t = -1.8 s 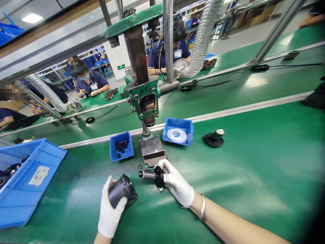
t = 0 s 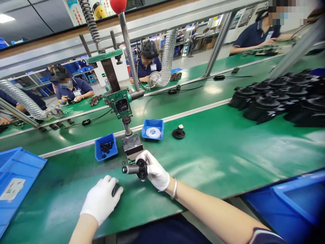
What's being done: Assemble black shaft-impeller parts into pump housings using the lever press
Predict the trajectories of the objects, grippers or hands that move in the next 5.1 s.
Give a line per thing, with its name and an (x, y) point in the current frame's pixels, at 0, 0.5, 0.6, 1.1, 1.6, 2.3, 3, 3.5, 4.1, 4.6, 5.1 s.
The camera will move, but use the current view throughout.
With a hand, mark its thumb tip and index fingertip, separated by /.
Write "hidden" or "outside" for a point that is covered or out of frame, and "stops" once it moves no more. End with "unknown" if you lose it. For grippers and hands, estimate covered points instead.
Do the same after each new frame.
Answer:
black pump housing: (115, 189) (113, 196) (112, 198) (114, 197) (116, 198) (114, 198) (117, 196) (126, 196) (135, 185) (138, 183) (139, 181)
black shaft-impeller part: (136, 169) (141, 172) (140, 175) (141, 178) (143, 177) (139, 183) (137, 188) (141, 190) (139, 180) (138, 175) (138, 175)
right hand: (143, 169)/(144, 162) (150, 171)/(148, 164) (148, 175)/(147, 167) (151, 176)/(148, 169) (153, 175)/(149, 169) (148, 183)/(148, 174) (147, 192)/(146, 180) (145, 200)/(141, 187) (136, 183)/(129, 175) (137, 186)/(131, 167) (140, 190)/(133, 165)

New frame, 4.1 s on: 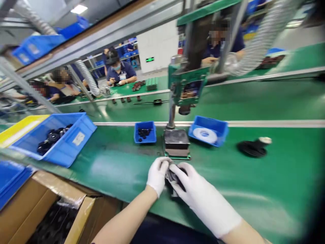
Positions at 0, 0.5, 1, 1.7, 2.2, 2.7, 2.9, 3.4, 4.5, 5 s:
black pump housing: (174, 182) (177, 182) (179, 181) (181, 181) (194, 177) (186, 186) (186, 183) (189, 179) stops
black shaft-impeller part: (181, 180) (178, 173) (179, 174) (181, 173) (203, 176) (186, 177) (186, 176) stops
left hand: (167, 161)/(169, 161) (192, 199)/(167, 158) (187, 194)/(164, 158) (189, 194)/(165, 161) (159, 180)/(148, 159) (164, 185)/(153, 161) (191, 198)/(169, 159) (197, 189)/(175, 155) (191, 187)/(175, 157) (191, 187)/(175, 157)
right hand: (175, 180)/(168, 169) (175, 184)/(171, 162) (179, 190)/(176, 162) (182, 197)/(179, 176) (193, 195)/(185, 181) (185, 203)/(179, 181) (193, 186)/(191, 161) (223, 171)/(207, 172) (211, 126)/(210, 126) (215, 126)/(214, 126)

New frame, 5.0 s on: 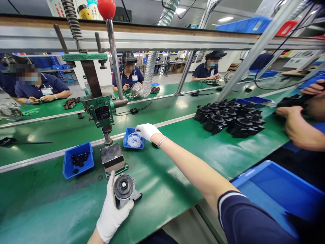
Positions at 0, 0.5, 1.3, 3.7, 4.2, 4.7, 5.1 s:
black shaft-impeller part: (123, 186) (123, 185) (125, 186) hidden hidden (127, 187) (130, 187)
thin white sealing ring: (135, 138) (123, 182) (125, 187) hidden hidden (127, 188) (130, 188)
black pump cover with spout: hidden hidden hidden (184, 176) (169, 173) (157, 183) (149, 174)
left hand: (128, 197)/(112, 173) (121, 192)/(115, 175) (114, 208)/(117, 196) unknown
right hand: (136, 133)/(136, 133) (130, 172)/(127, 172) (133, 205)/(138, 196) (181, 180)/(187, 190) (168, 178)/(168, 165) (152, 195)/(153, 180) (145, 173)/(145, 168)

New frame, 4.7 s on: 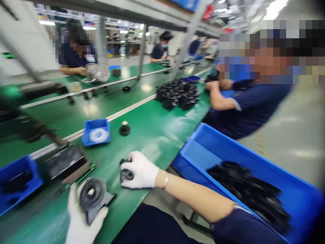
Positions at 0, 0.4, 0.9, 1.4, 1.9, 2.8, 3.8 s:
black pump housing: (95, 199) (98, 196) (92, 206) (91, 208) (88, 210) (53, 156) (52, 155)
black pump cover with spout: (126, 171) (115, 168) (87, 193) (88, 193) (91, 190) (50, 141) (50, 141)
press lever with red knob: outside outside outside outside outside hidden (75, 109)
left hand: (101, 204)/(73, 186) (103, 213)/(79, 183) (103, 211)/(86, 182) (103, 210)/(85, 183) (103, 206)/(87, 182) (65, 161)/(44, 143) (63, 162)/(42, 142)
right hand: (122, 186)/(122, 170) (109, 169)/(109, 164) (81, 197)/(79, 186) stops

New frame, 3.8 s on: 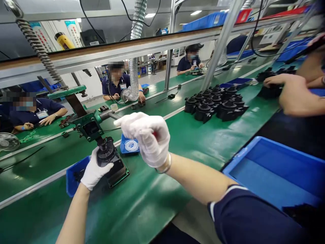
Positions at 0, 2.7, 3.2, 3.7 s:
press lever with red knob: (136, 129) (90, 77) stops
small blue bin of black rings: (77, 176) (77, 176) (78, 180) (81, 219)
left hand: (112, 162)/(101, 147) (136, 191)/(139, 182) (68, 188)/(69, 191) (57, 225)/(56, 226)

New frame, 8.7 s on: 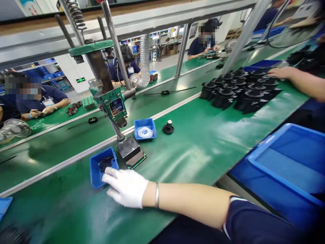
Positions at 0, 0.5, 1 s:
right hand: (109, 199)/(107, 186) (122, 229)/(121, 221) (121, 214)/(120, 217)

